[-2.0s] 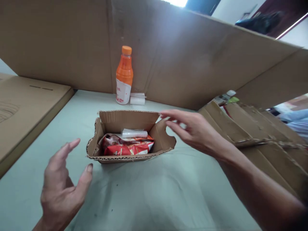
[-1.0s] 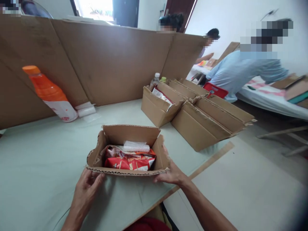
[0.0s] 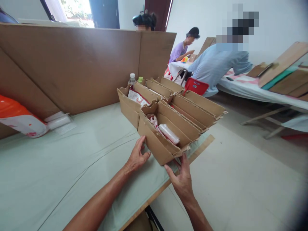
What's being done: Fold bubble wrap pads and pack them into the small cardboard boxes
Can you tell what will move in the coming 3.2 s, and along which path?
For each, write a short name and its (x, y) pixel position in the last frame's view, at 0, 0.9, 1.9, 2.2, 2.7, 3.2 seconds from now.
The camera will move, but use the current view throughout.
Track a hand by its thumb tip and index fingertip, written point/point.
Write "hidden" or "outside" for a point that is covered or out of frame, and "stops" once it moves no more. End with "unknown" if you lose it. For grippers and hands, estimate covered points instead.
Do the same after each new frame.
bubble wrap pad: (169, 133) (169, 133) (174, 129) (147, 149) (118, 155) (120, 150)
bubble wrap pad: hidden (201, 111) hidden hidden hidden (193, 99)
left hand: (150, 153)/(146, 137) (154, 147)/(145, 132) (138, 167)/(140, 157) (146, 156)/(140, 148) (119, 160)/(113, 158) (122, 158)/(120, 141)
right hand: (167, 165)/(180, 150) (217, 113)/(198, 116) (175, 124)/(175, 124) (174, 119)/(169, 121) (172, 118)/(171, 119) (178, 99)/(180, 102)

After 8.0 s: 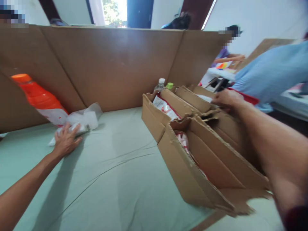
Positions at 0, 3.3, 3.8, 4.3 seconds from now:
left hand: (80, 136)/(78, 127) (41, 179)/(44, 170) (37, 184)/(42, 175) (36, 175)/(41, 164)

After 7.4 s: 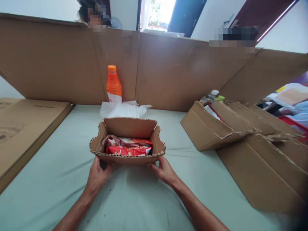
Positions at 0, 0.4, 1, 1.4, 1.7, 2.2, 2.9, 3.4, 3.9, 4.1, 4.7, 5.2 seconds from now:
small cardboard box with red snack packets: (128, 144) (124, 144) (119, 143) (124, 144) (125, 143) (123, 137) stops
bubble wrap pad: hidden (147, 119) (177, 136) (182, 149) (182, 149) (180, 144) (165, 192) (164, 185) (161, 178) (162, 177) (163, 188) (161, 196)
right hand: (150, 163)/(147, 152) (148, 122)/(152, 120) (194, 136)/(182, 141) (188, 156)/(184, 151) (148, 162)/(147, 145) (176, 157)/(173, 153) (165, 188)/(158, 184) (172, 182)/(165, 176) (182, 219)/(178, 205) (166, 218)/(162, 205) (172, 223)/(168, 212) (172, 228)/(167, 214)

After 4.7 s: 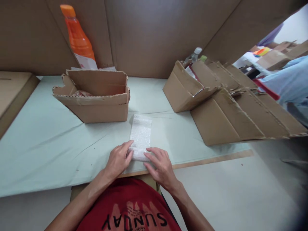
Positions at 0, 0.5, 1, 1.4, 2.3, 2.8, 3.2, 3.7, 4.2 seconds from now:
small cardboard box with red snack packets: (96, 98) (96, 98) (96, 98) (96, 98) (96, 98) (96, 94) (97, 94) (107, 97) (96, 138)
bubble wrap pad: (141, 138) (138, 143) (139, 149) (141, 143) (132, 146) (104, 84) (114, 93) stops
left hand: (130, 150)/(133, 142) (128, 156)/(131, 146) (129, 156)/(131, 145) (128, 148)/(124, 138) (112, 147)/(109, 128) (76, 110)/(66, 86) (70, 112)/(38, 87) (93, 105)/(85, 98) (80, 164)/(65, 152)
right hand: (147, 158)/(144, 152) (146, 160)/(143, 153) (145, 158)/(141, 153) (144, 152)/(141, 145) (136, 142)/(136, 143) (107, 82)/(109, 83) (113, 82)/(107, 81) (130, 109)/(129, 103) (128, 132)/(126, 125)

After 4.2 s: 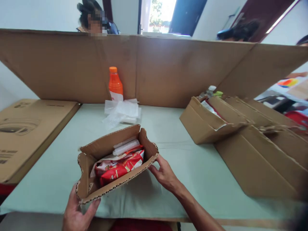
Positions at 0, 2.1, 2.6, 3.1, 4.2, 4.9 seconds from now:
small cardboard box with red snack packets: (116, 166) hidden (57, 98) stops
small cardboard box with white snack packets: (208, 121) (208, 121) (208, 121) (208, 121) (160, 156) (157, 131)
right hand: (147, 164)/(144, 155) (87, 152)/(82, 150) (81, 157)/(81, 156) (121, 179)/(120, 180) (223, 160)/(214, 158) (174, 134)/(167, 134)

